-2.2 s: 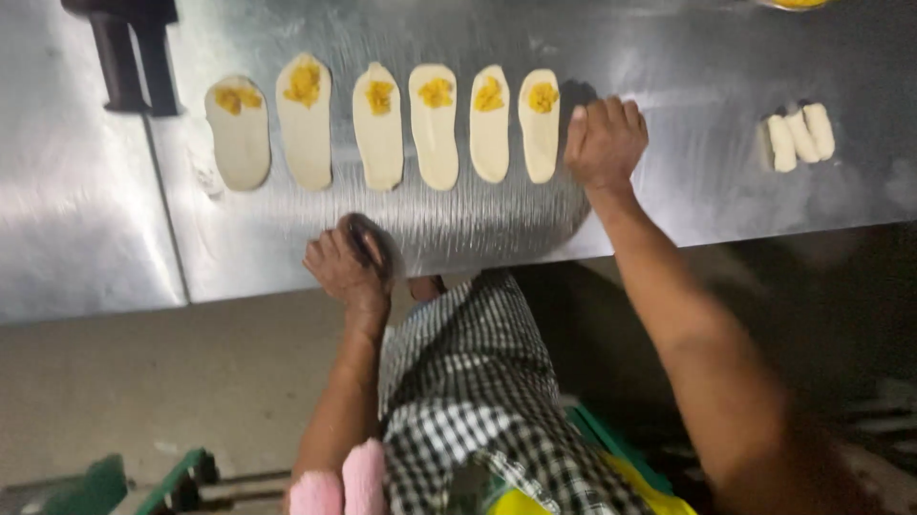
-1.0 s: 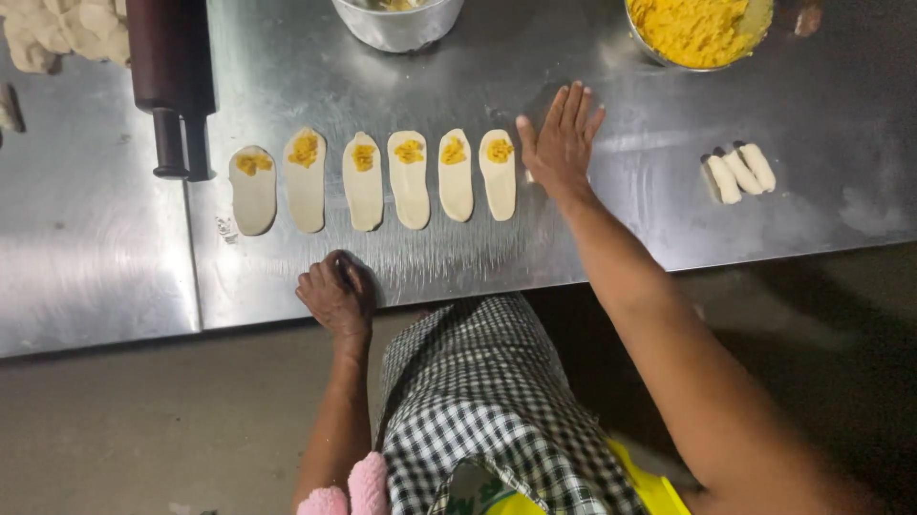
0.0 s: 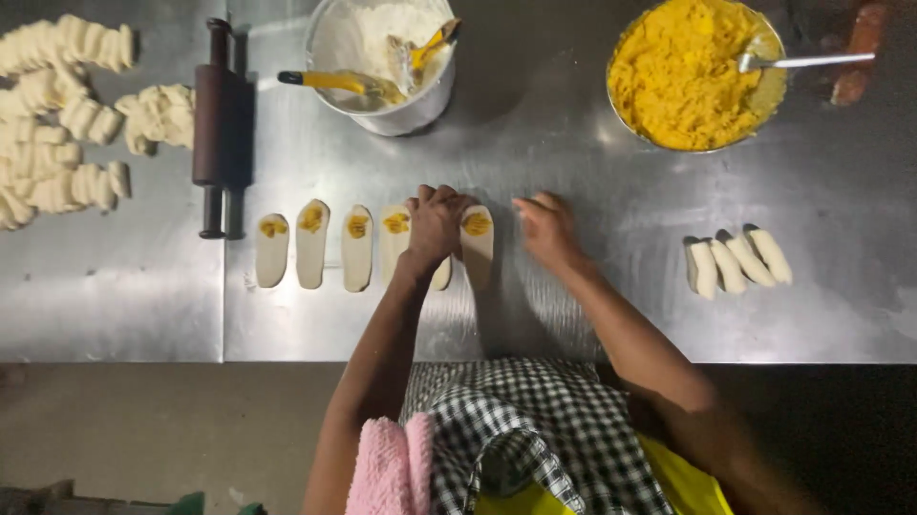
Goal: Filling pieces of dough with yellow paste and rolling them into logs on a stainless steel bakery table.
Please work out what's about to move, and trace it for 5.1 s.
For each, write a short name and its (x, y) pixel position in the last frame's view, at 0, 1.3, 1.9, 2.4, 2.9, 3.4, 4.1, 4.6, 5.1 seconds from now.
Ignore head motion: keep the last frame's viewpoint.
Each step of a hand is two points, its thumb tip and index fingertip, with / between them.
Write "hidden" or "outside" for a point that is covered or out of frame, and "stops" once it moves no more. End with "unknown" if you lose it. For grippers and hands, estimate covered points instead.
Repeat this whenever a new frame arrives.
dough piece with yellow filling: (477, 246) (479, 251) (500, 234) (511, 229) (501, 221) (498, 203) (495, 213) (483, 246) (492, 265)
left hand: (462, 211)/(468, 198) (481, 248)/(473, 235) (384, 290)/(380, 269) (355, 281)/(344, 270) (358, 277)/(345, 265) (361, 277)/(348, 266) (358, 277)/(346, 263) (355, 277)/(345, 267) (356, 289)/(348, 277)
right hand: (523, 217)/(514, 203) (495, 249)/(494, 241) (493, 183)/(503, 171) (508, 185)/(519, 199) (501, 179)/(512, 192) (501, 176)/(511, 193) (498, 203)/(514, 202) (493, 250)/(520, 216) (513, 288)/(515, 262)

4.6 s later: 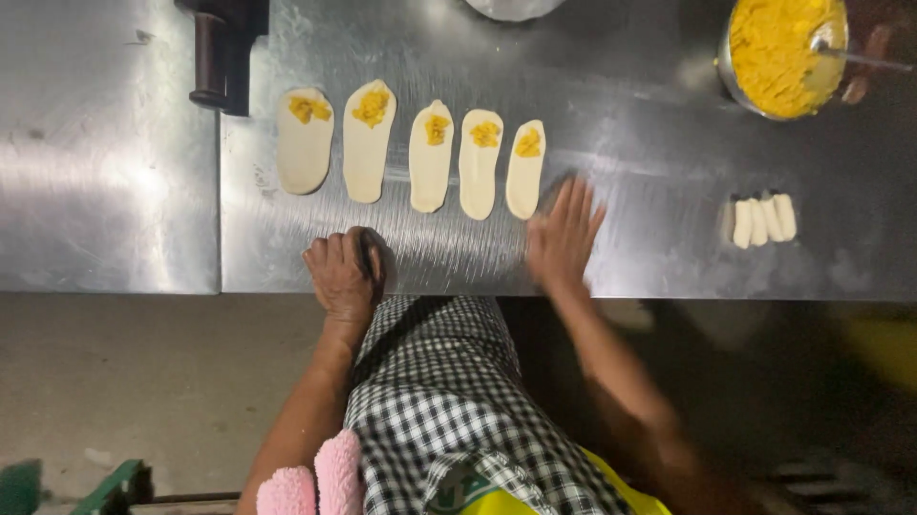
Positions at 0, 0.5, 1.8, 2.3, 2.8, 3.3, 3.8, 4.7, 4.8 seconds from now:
dough piece with yellow filling: (559, 229) (553, 247) (803, 230) stops
dough piece with yellow filling: (526, 169) (526, 169) (595, 243) (613, 261) (617, 247) (615, 257) (643, 237) (644, 195) (648, 195)
left hand: (372, 244)/(360, 231) (371, 258)/(363, 243) (549, 181)/(558, 173) (555, 200)/(563, 187) (553, 244)/(559, 229) (564, 220)/(567, 209) (594, 261)/(600, 222) (451, 249)/(440, 226) (449, 247)/(438, 225)
right hand: (535, 219)/(570, 183) (553, 264)/(560, 237) (590, 179)/(586, 163) (606, 205)/(607, 200) (616, 227)/(606, 208) (584, 223)/(588, 219) (604, 242)/(599, 220) (601, 145)/(613, 148) (609, 140)/(619, 149)

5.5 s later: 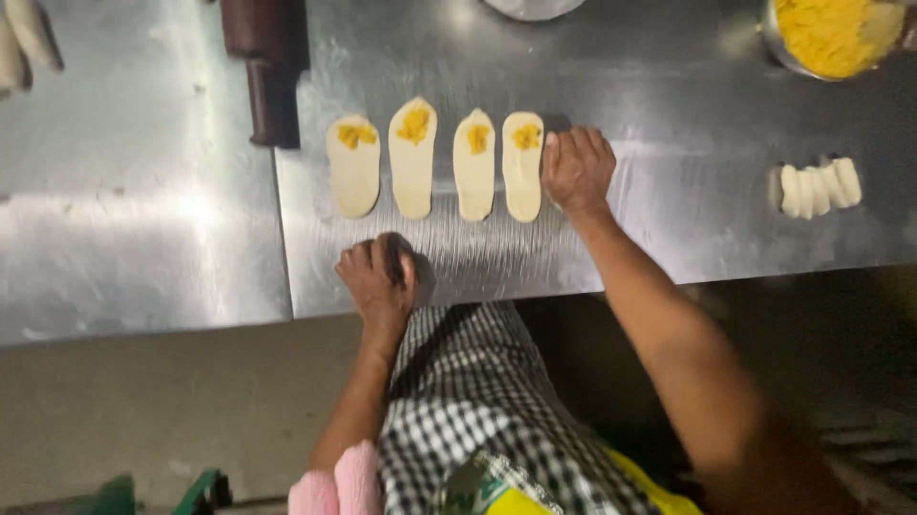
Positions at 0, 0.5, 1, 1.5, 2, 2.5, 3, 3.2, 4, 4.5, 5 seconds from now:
dough piece with yellow filling: (576, 172) (573, 172) (556, 192) (547, 252) (559, 252) (787, 193) (858, 205) stops
dough piece with yellow filling: (523, 167) (523, 167) (523, 167) (523, 167) (523, 167) (523, 167) (576, 228) (578, 229) (573, 256) (572, 226) (608, 223)
left hand: (404, 253)/(383, 232) (404, 252)/(385, 229) (402, 251)/(383, 232) (395, 253)/(379, 236) (403, 269)/(387, 253) (423, 256)/(418, 231) (539, 174)/(554, 157) (544, 171)/(551, 161) (540, 233)/(537, 221) (563, 242)/(560, 221) (475, 294)/(479, 264)
right hand: (553, 128)/(560, 145) (542, 146)/(554, 169) (540, 148)/(552, 171) (521, 277)/(554, 235) (547, 271)/(561, 237) (775, 208)/(801, 198) (585, 171)/(571, 157) (584, 170)/(580, 167) (567, 227)/(574, 217) (573, 234)/(571, 217) (601, 178)/(598, 163)

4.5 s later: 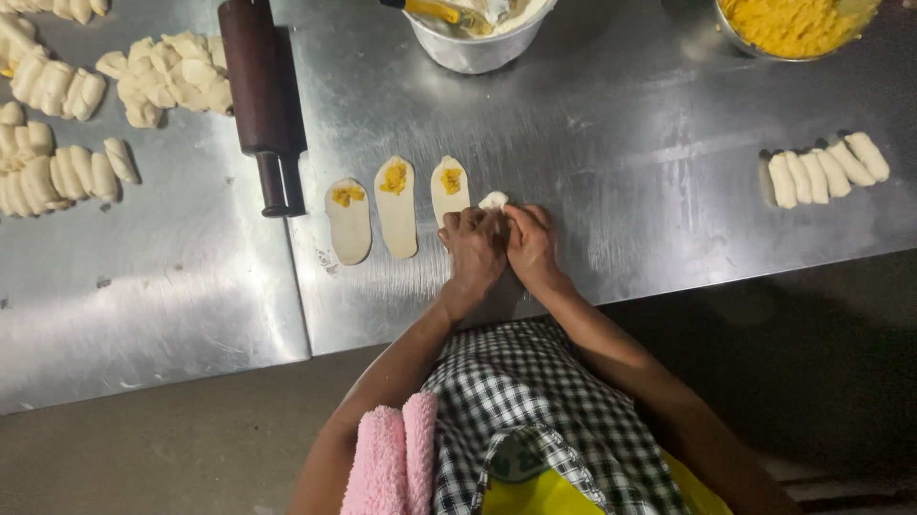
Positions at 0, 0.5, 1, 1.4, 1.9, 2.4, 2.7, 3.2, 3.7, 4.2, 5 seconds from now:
dough piece with yellow filling: (494, 209) (530, 206) (545, 192) (553, 204) (548, 179) (556, 187) (552, 191) (553, 187) (635, 227) (808, 184) (829, 173)
dough piece with yellow filling: (450, 193) (450, 193) (450, 193) (450, 193) (450, 193) (450, 193) (450, 193) (450, 193) (450, 193) (450, 193) (530, 228)
left hand: (502, 229)/(498, 211) (428, 281)/(425, 252) (383, 272)/(368, 258) (382, 273)/(369, 255) (382, 252)/(368, 237) (383, 257)/(368, 239) (376, 252)/(361, 234) (380, 267)/(369, 250) (360, 277)/(352, 268) (420, 248)/(416, 221) (486, 190)/(489, 180)
right hand: (514, 222)/(509, 207) (532, 170)/(527, 157) (516, 134)/(528, 140) (513, 143)/(529, 162) (513, 143)/(527, 152) (518, 147)/(531, 160) (510, 184)/(534, 160) (515, 134)/(550, 100) (651, 229)/(666, 213) (748, 151)/(754, 133) (522, 180)/(518, 179)

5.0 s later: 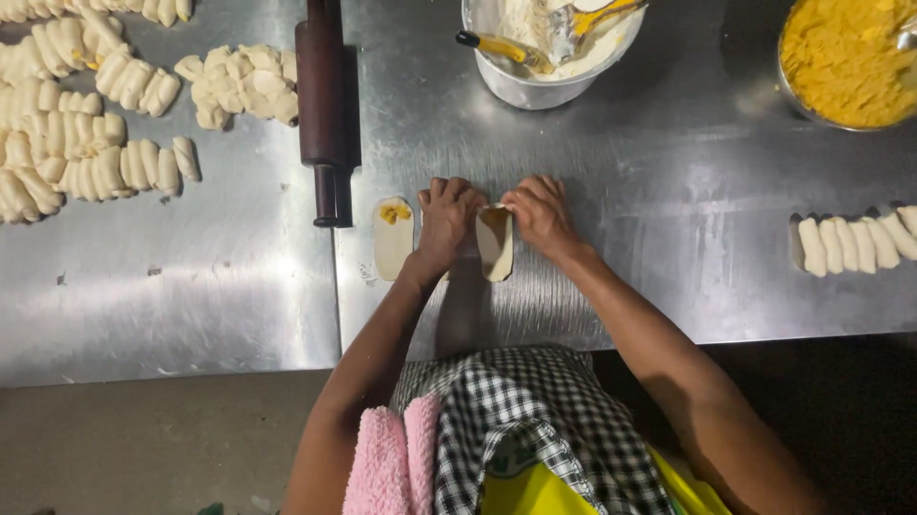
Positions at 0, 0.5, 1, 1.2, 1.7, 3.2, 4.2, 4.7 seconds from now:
dough piece with yellow filling: (494, 242) (501, 241) (504, 244) (506, 230) (507, 238) (512, 204) (506, 204) (503, 197)
left hand: (477, 210)/(481, 201) (483, 241)/(481, 217) (492, 228)/(489, 220) (504, 238)/(497, 227) (497, 230)/(493, 225) (343, 258)/(333, 270) (336, 255)/(328, 265) (329, 243)/(324, 255)
right hand: (511, 205)/(507, 203) (528, 234)/(517, 213) (513, 228)/(515, 223) (513, 230)/(518, 221) (515, 231)/(520, 229) (501, 163)/(514, 182) (495, 176)/(505, 194) (485, 184)/(501, 191)

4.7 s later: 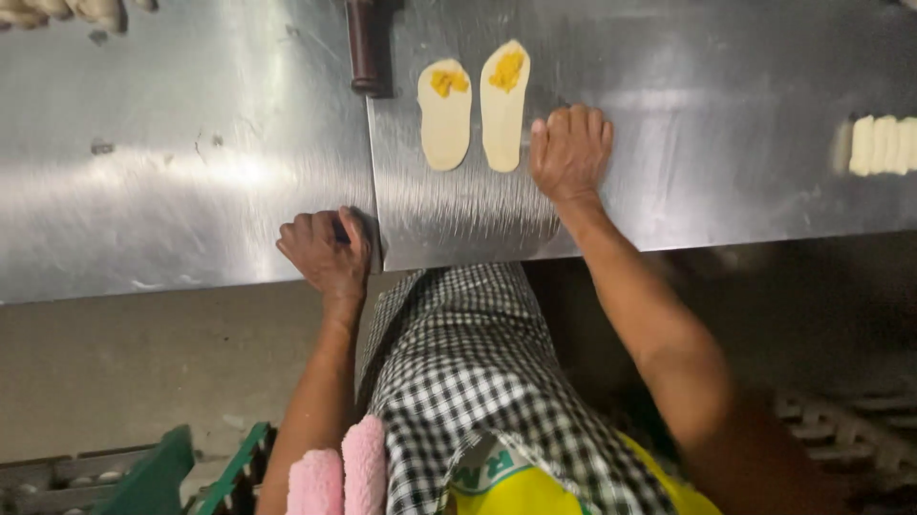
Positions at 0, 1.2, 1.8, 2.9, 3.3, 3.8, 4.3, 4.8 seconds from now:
dough piece with yellow filling: (570, 152) (757, 184) (889, 164) stops
dough piece with yellow filling: (503, 107) (503, 107) (503, 107) (546, 180) (536, 181) (532, 195) (551, 176) (557, 176)
left hand: (343, 209)/(337, 223) (293, 263)/(287, 274) (487, 165)/(490, 144) (526, 133)/(531, 121) (518, 188)/(514, 170) (523, 173)/(511, 162) (550, 196)/(546, 187) (539, 215)/(550, 184)
right hand: (537, 129)/(553, 138) (786, 189)/(804, 183) (730, 151)/(727, 134) (574, 120)/(572, 117) (575, 168)/(554, 160) (536, 169)/(545, 164) (561, 180)/(560, 167) (570, 192)/(562, 169)

